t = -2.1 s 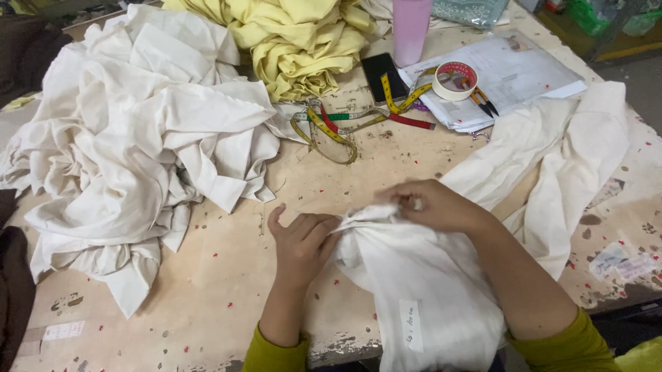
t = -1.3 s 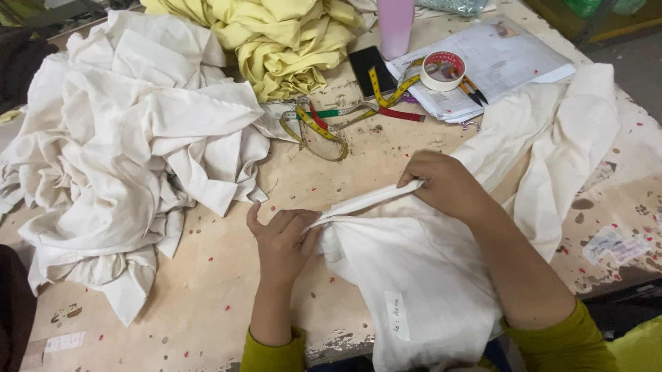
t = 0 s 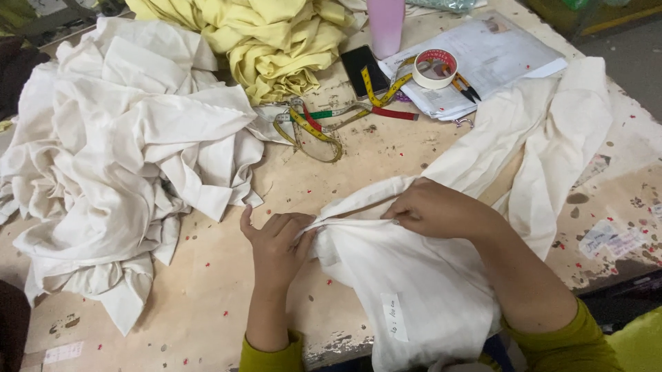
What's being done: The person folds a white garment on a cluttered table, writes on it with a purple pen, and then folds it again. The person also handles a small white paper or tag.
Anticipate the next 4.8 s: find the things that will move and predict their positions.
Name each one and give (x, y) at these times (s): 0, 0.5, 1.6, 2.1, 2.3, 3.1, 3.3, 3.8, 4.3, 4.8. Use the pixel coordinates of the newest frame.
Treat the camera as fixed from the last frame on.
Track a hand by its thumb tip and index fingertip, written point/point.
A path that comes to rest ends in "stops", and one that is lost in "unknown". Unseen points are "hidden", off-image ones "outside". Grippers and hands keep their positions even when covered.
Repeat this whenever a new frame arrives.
white long-sleeved garment: (426, 263) (430, 260) (429, 259) (428, 252) (428, 250) (425, 247) (429, 245) (441, 247) (417, 253) (429, 280)
left hand: (315, 225)/(313, 221) (315, 224)/(314, 223) (308, 230)/(302, 229) (315, 232)/(308, 225) (314, 236)/(312, 223) (300, 238)/(283, 232) (285, 232)/(274, 231) (286, 229)/(272, 227) (272, 229)/(262, 226) (342, 242)/(331, 217)
right hand: (397, 223)/(386, 224) (410, 218)/(404, 217) (406, 197)/(404, 183) (411, 195)/(409, 181) (421, 191)/(419, 179) (428, 184)/(421, 165) (427, 188)/(421, 170) (421, 191)/(420, 174) (410, 190)/(409, 184) (387, 249)/(380, 211)

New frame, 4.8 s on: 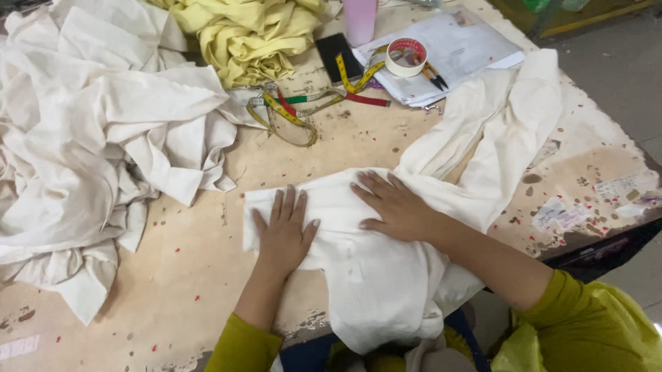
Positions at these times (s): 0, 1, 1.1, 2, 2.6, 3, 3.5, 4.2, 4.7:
white long-sleeved garment: (398, 253) (390, 239) stops
masking tape roll: (405, 57) (346, 153) (330, 198) (357, 212) (327, 190) (312, 186) (318, 188) (306, 185) (307, 191)
left hand: (314, 219)/(304, 196) (324, 189)/(314, 156) (336, 205)/(334, 186) (336, 221)/(352, 222) (341, 212)/(338, 216) (326, 205)/(324, 204) (337, 210)/(335, 205) (319, 209)/(321, 212) (299, 206)/(301, 211)
right hand: (358, 225)/(352, 189) (360, 143)/(355, 140) (335, 185)/(346, 198) (362, 183)/(365, 200) (342, 191)/(341, 185) (337, 212)/(345, 208) (343, 194)/(345, 193) (344, 187)/(351, 189) (402, 129)/(397, 128)

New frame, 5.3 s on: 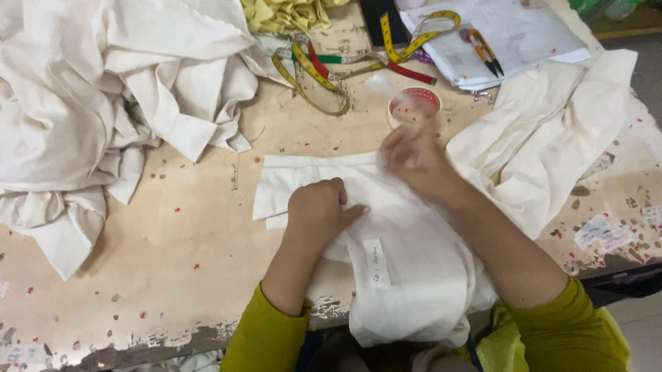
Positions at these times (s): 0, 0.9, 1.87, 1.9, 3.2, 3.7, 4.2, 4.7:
purple pen: hidden hidden (472, 87) (467, 90) (413, 168) stops
small strip of masking tape: (385, 88) (361, 187) (362, 204) stops
left hand: (357, 209)/(340, 204) (366, 216)/(344, 200) (363, 176)/(357, 148) (363, 175)/(354, 142) (359, 218)/(356, 188) stops
right hand: (382, 169)/(403, 107) (360, 189)/(366, 166) (503, 104)/(492, 91) (507, 107)/(492, 94) (358, 197)/(374, 195) (357, 192)/(371, 196) (361, 191)/(373, 194) (364, 187)/(376, 190)

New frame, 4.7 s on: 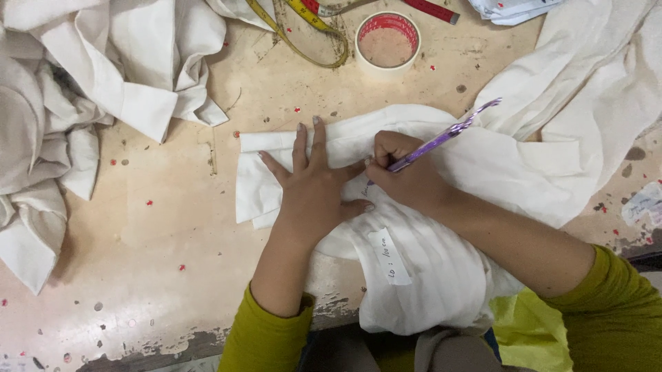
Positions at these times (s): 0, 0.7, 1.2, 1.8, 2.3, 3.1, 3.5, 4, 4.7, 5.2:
purple pen: (432, 145) (432, 136) (450, 131) (434, 131) (433, 128) (440, 150) (429, 153) (431, 155) (435, 151) (433, 150)
right hand: (371, 163)/(387, 168) (376, 158)/(392, 163) (385, 148)/(398, 151) (379, 152)/(391, 157) (380, 149)/(394, 154) (368, 182)/(388, 179) (367, 180)/(384, 182) (371, 175)/(389, 181) (375, 173)/(393, 179) (377, 170)/(391, 175)

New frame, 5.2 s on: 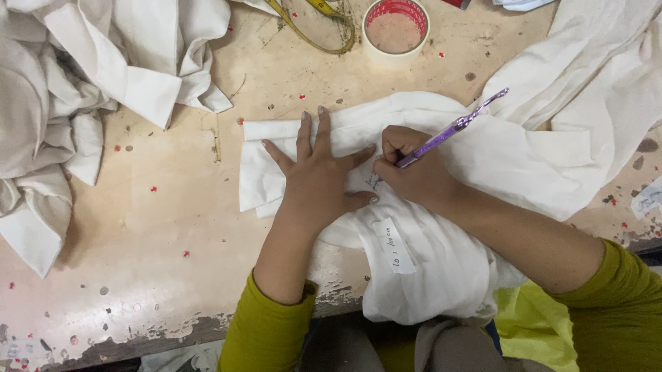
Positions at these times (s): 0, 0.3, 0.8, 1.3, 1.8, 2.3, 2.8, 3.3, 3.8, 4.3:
white long-sleeved garment: (440, 236) (440, 236) (440, 236) (440, 236) (440, 236) (440, 236) (440, 236) (525, 238) outside (641, 360)
purple pen: (441, 137) (441, 137) (465, 99) (483, 62) outside outside outside outside stops
yellow measuring tape: (329, 14) (329, 14) (329, 14) (329, 14) (329, 14) (329, 14) outside stops
left hand: (366, 200)/(366, 156) (368, 200)/(367, 155) (371, 200)/(370, 154) (384, 202)/(383, 153) (386, 205)/(385, 155) (384, 210)/(383, 159) (381, 210)/(381, 159) (384, 209)/(382, 160) (386, 152)/(385, 141) (380, 154)/(387, 140)
right hand: (382, 159)/(397, 164) (384, 159)/(401, 165) (412, 112)/(429, 120) (492, 43)/(497, 23) (435, 76)/(442, 43) (434, 57)/(436, 52) (446, 42)/(447, 11) (404, 101)/(407, 95) (415, 143)/(422, 128) (408, 155)/(410, 156)

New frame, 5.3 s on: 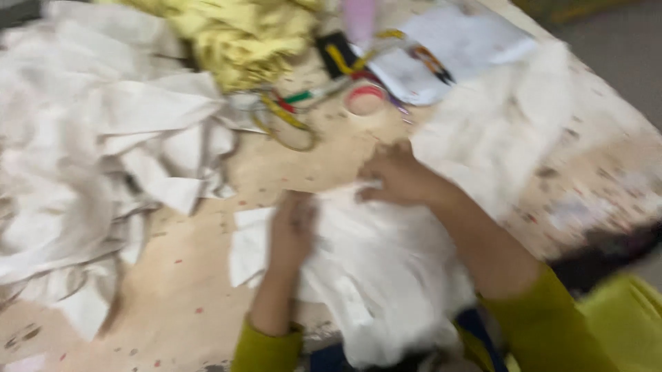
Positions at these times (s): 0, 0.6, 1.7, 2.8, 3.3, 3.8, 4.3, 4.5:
white long-sleeved garment: (388, 248) (296, 277) (298, 276) (312, 276) (310, 269) (305, 271) (306, 271) (311, 277)
left hand: (311, 204)/(311, 194) (146, 258)/(148, 252) (199, 261)/(200, 256) (205, 258)/(205, 253) stops
right hand: (357, 193)/(358, 180) (523, 151)/(509, 122) (492, 138)/(472, 128) (499, 124)/(508, 130) (514, 116)/(502, 132) (433, 123)/(439, 89) (515, 131)/(528, 110) (538, 237)/(581, 227)

